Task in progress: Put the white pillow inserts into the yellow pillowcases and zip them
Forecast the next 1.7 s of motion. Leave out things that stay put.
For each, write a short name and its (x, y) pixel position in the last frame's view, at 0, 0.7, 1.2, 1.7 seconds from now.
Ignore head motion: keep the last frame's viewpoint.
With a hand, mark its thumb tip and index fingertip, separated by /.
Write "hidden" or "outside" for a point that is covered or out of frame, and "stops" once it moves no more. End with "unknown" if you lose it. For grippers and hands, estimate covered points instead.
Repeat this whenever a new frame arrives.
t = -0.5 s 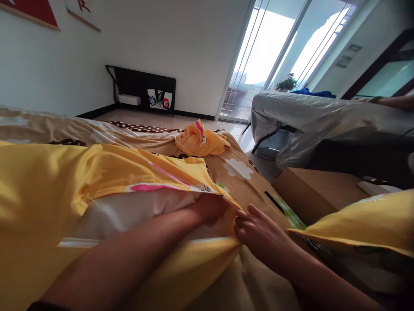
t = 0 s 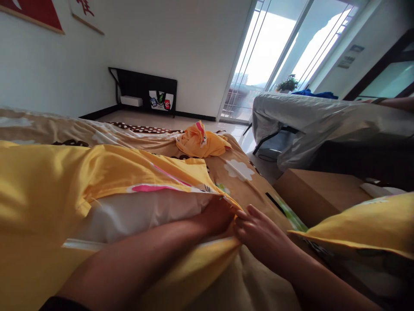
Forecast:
right hand: (240, 229)/(239, 238) (238, 227)/(239, 233) (243, 228)/(242, 234) (251, 246)/(246, 246)

